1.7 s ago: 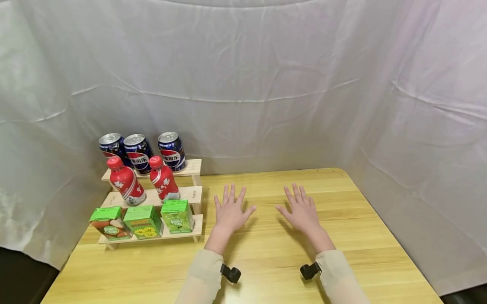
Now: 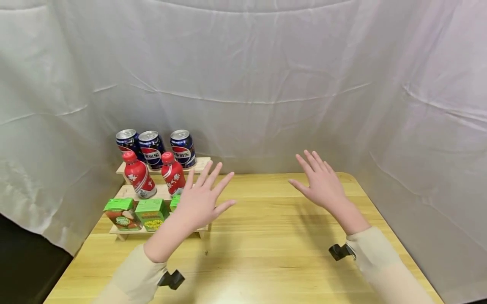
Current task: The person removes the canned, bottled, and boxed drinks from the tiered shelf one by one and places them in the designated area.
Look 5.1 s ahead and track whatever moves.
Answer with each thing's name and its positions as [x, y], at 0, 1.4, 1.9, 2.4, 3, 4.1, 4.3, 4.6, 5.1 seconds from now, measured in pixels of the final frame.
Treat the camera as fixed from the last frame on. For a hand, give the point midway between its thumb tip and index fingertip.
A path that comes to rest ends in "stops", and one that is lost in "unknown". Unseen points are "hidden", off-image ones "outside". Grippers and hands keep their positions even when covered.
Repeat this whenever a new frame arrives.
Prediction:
blue Pepsi can: [183, 149] [183, 149] [183, 149] [183, 149] [183, 149] [183, 149] [185, 149] [195, 148] [216, 149]
left hand: [236, 188] [113, 226] [117, 235] [125, 234] stops

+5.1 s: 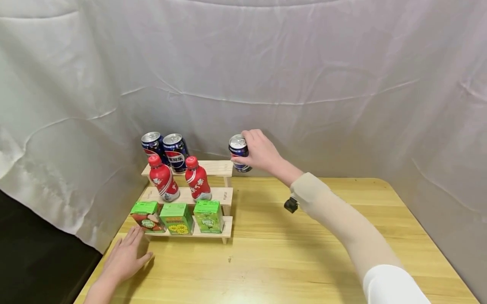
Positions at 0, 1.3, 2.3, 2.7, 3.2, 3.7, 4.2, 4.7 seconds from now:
blue Pepsi can: [240, 154] [311, 175] [344, 187] [350, 190] [354, 194] stops
right hand: [239, 148] [311, 171] [346, 182] [352, 185] [356, 188] [357, 188] [358, 186] [358, 181]

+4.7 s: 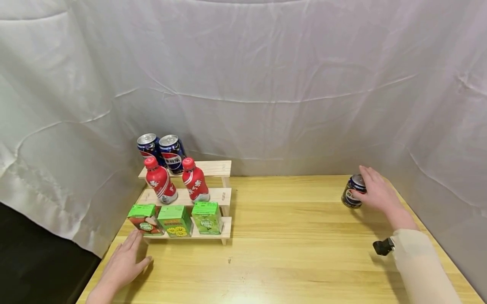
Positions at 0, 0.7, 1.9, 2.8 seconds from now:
right hand: [356, 178] [334, 163] [257, 144] [198, 141]

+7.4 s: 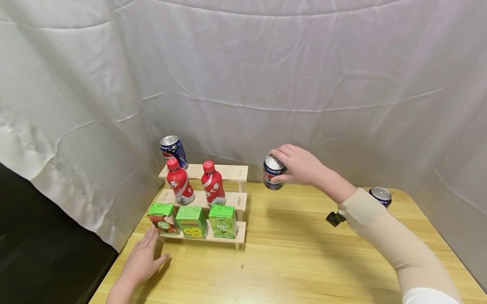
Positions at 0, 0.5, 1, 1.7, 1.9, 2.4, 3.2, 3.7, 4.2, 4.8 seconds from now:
blue Pepsi can: [274, 172] [291, 184] [307, 190] [327, 196] [331, 197] [339, 203] [346, 204] stops
right hand: [272, 168] [289, 179] [305, 185] [327, 190] [331, 192] [338, 196] [346, 197] [345, 195] [343, 193] [336, 187]

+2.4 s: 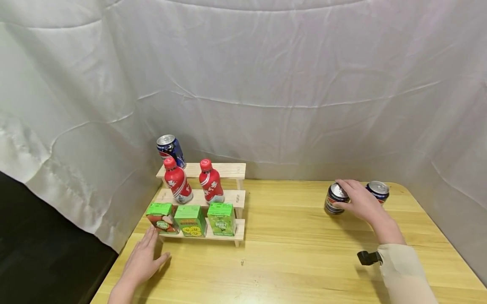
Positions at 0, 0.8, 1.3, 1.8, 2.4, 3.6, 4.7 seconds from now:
right hand: [336, 192] [344, 193] [343, 191] [341, 189] [334, 182] [272, 158] [203, 138]

